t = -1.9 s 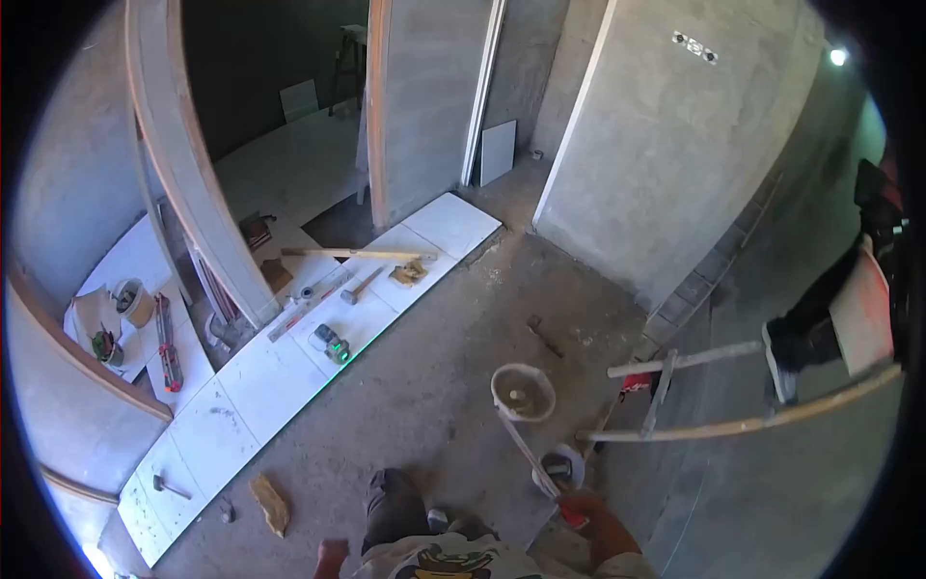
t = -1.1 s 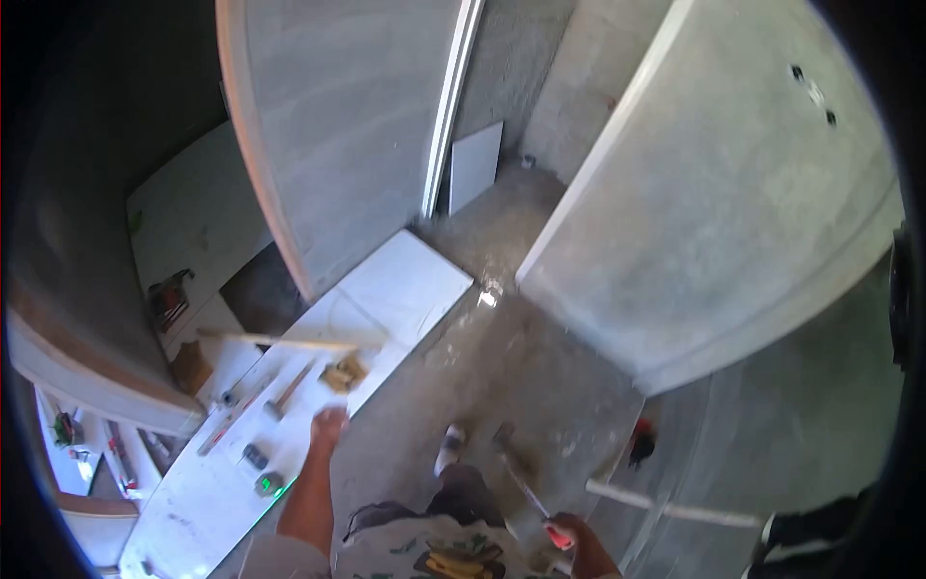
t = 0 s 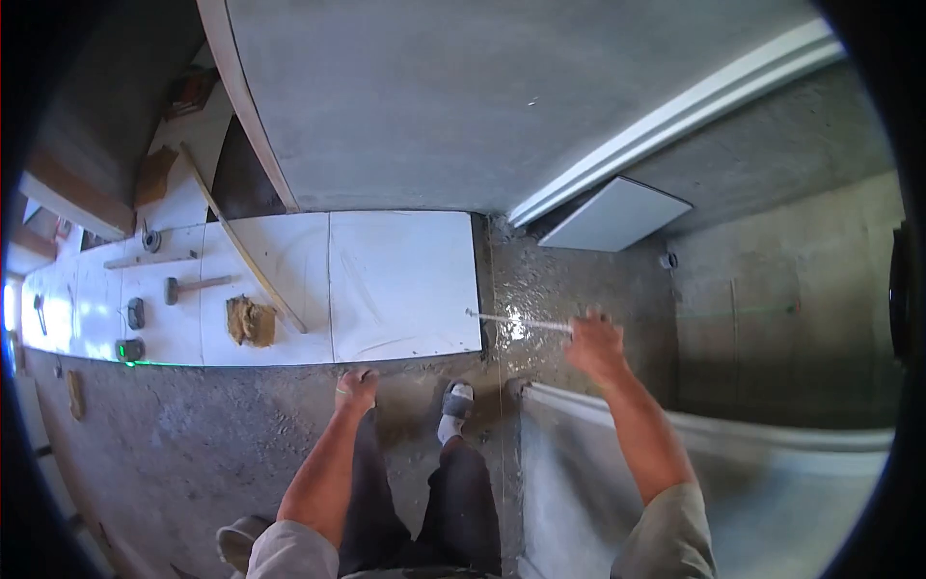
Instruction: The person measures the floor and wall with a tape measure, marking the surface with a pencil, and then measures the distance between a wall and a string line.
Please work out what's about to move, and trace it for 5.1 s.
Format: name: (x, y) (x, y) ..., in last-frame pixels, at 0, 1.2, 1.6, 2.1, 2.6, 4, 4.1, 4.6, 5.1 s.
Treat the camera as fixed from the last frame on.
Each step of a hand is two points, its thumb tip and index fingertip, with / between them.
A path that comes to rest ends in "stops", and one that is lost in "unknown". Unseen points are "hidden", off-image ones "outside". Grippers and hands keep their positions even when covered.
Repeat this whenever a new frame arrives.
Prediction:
red tape measure: (576, 329) (475, 204) (470, 205) (465, 208) (463, 213) (514, 203) (514, 203) (519, 207) (527, 203)
left hand: (376, 373)/(374, 372) (447, 360)/(445, 363) (439, 357)/(437, 359) stops
right hand: (569, 346)/(576, 328) (481, 207)/(478, 194) (475, 203)/(479, 193) (474, 204)/(479, 194) (475, 203)/(478, 194) (516, 200)/(520, 193) (515, 199)/(520, 192) (511, 208)/(519, 207) (511, 204)/(519, 196)

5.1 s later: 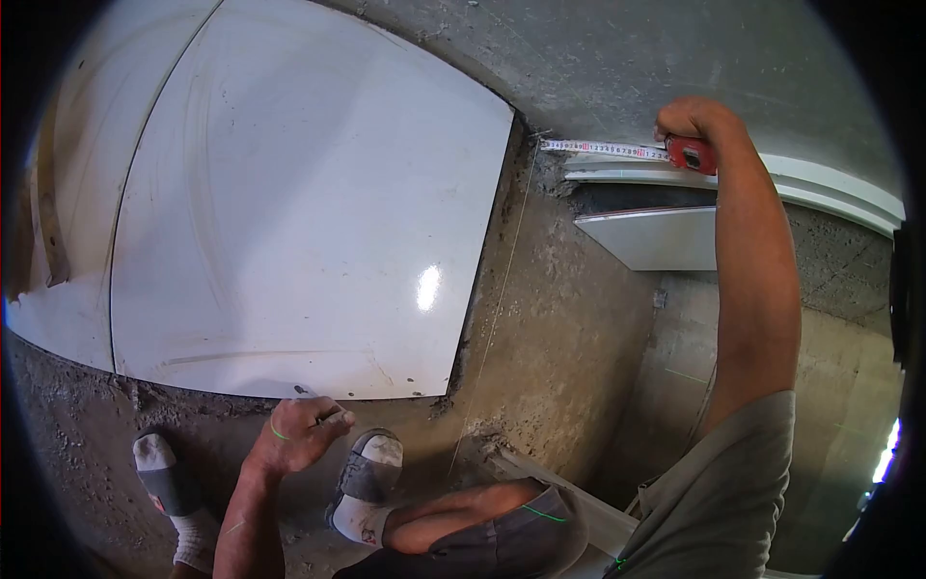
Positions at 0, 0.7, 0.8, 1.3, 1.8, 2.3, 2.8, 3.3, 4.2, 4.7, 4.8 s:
left hand: (349, 419)/(339, 426) (369, 465)/(349, 472) (367, 465)/(349, 475) (369, 472)/(352, 480) (372, 471)/(354, 466) stops

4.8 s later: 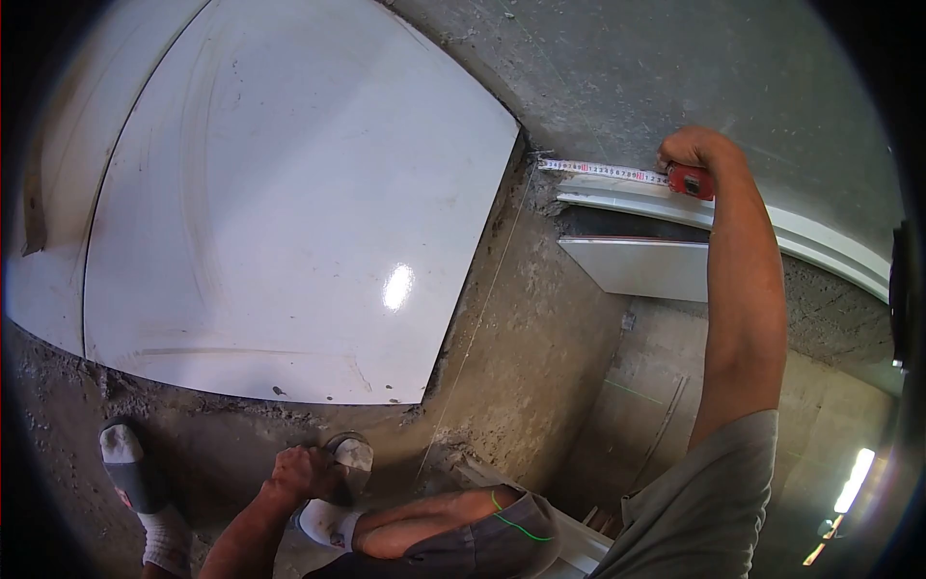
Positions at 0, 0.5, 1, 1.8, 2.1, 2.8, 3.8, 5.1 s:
red tape measure: (690, 181) (690, 181) (690, 179) (690, 180) (690, 180) (689, 179) (690, 179) (612, 277)
left hand: (343, 472)/(325, 468) (345, 472)/(326, 469) (344, 472)/(328, 469) (344, 472)/(328, 468) (344, 473)/(327, 467) (344, 472)/(329, 467) (344, 472)/(328, 467) (393, 469)/(381, 421)
right hand: (667, 166)/(676, 167) (667, 163)/(675, 167) (667, 162)/(676, 168) (667, 167)/(674, 164) (668, 166)/(673, 163) (668, 166)/(673, 165) (668, 166)/(674, 165) (607, 280)/(593, 267)

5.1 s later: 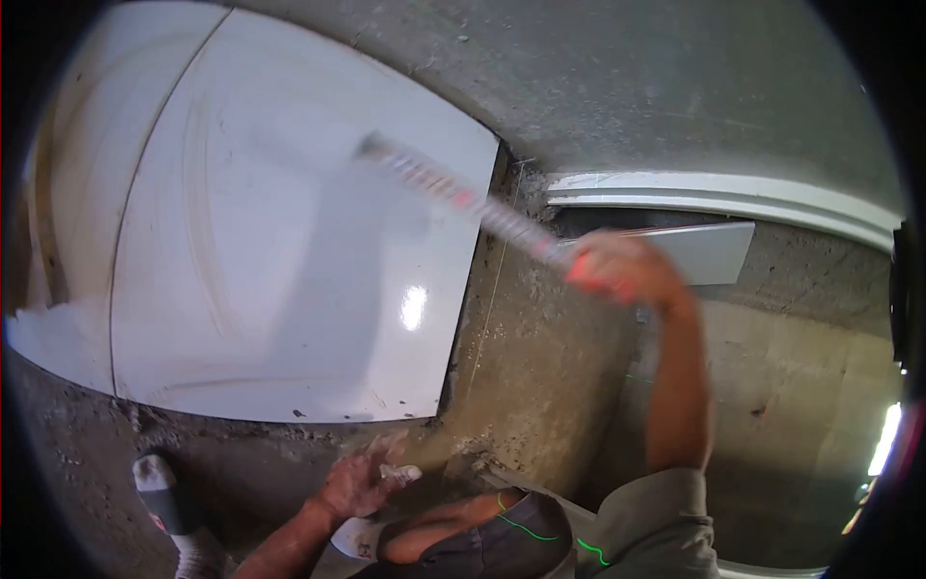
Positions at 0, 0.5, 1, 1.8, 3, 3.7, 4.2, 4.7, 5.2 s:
red tape measure: (593, 275) (362, 436) (320, 434) (310, 419) (300, 401) (301, 404) (290, 400) (282, 401) (277, 408)
left hand: (409, 477)/(396, 434) (321, 399)/(337, 375) (294, 393)/(311, 391) (291, 381)/(316, 392) (278, 360)/(304, 375) (282, 364)/(305, 376) (267, 356)/(285, 362) (258, 360)/(281, 365) (255, 368)/(276, 376)
right hand: (588, 279)/(575, 268) (370, 421)/(359, 392) (537, 174)/(544, 169) (519, 162)/(525, 165) (520, 161)/(526, 167) (521, 161)/(524, 167) (519, 160)/(524, 169) (515, 178)/(516, 185) (517, 158)/(515, 168)

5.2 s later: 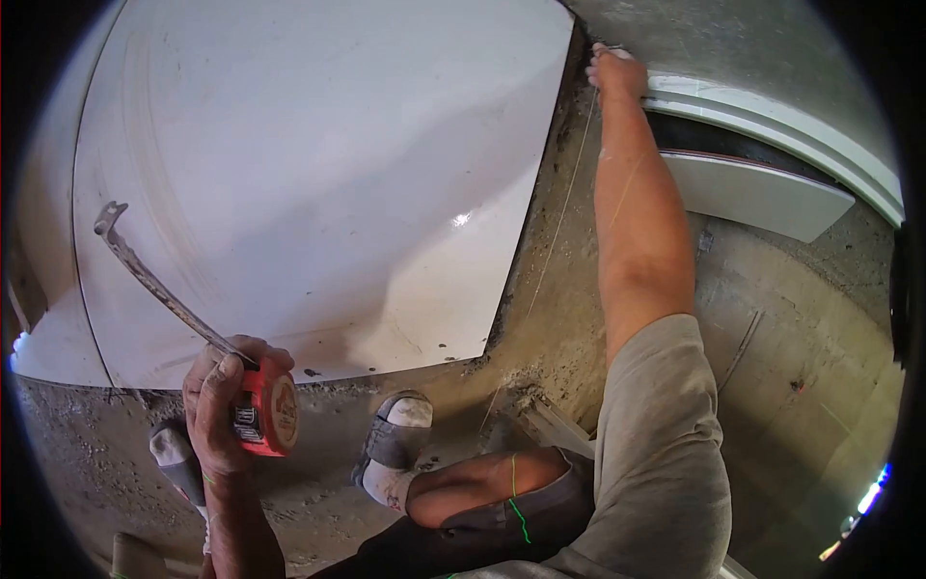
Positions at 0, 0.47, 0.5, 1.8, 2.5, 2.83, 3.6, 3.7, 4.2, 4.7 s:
red tape measure: (266, 407) (246, 400) (243, 399) (357, 418) (523, 434) (766, 339) (794, 107) (795, 108) (786, 103) (786, 101)
left hand: (228, 361)/(263, 356) (209, 355)/(252, 352) (208, 354)/(252, 351) (325, 364)/(353, 353) (459, 343)/(471, 344) (484, 315)/(490, 315) (374, 266)/(376, 257) stops
right hand: (595, 43)/(592, 55) (598, 47)/(604, 58) (597, 47)/(604, 58) (429, 434)/(448, 299) (502, 474)/(530, 378) (750, 356)/(756, 285) (778, 104)/(766, 94) (779, 104)/(765, 94) (767, 97)/(755, 85) (766, 94)/(756, 85)

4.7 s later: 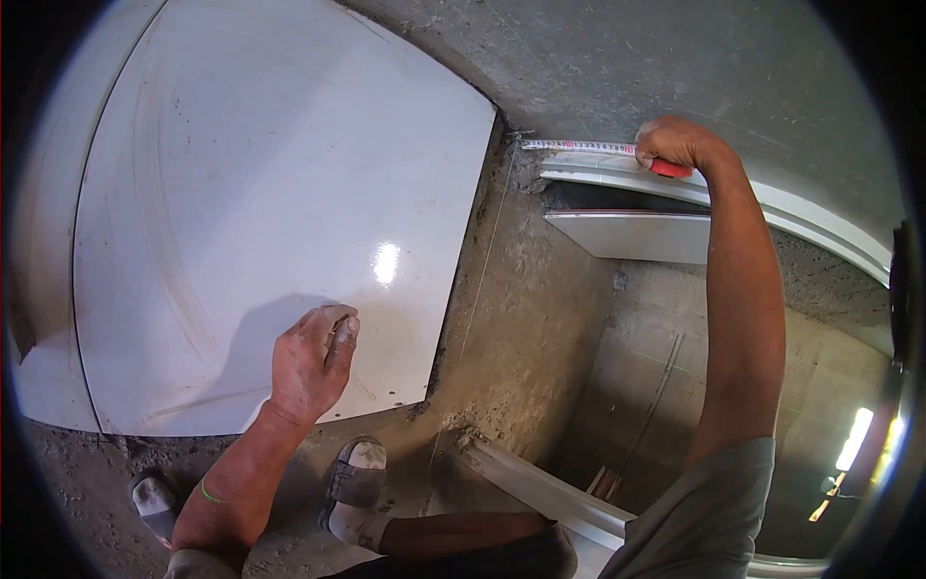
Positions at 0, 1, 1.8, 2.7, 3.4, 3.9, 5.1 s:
right hand: (648, 165)/(643, 156) (652, 160)/(645, 153) (647, 153)/(646, 156) (641, 141)/(641, 148) stops

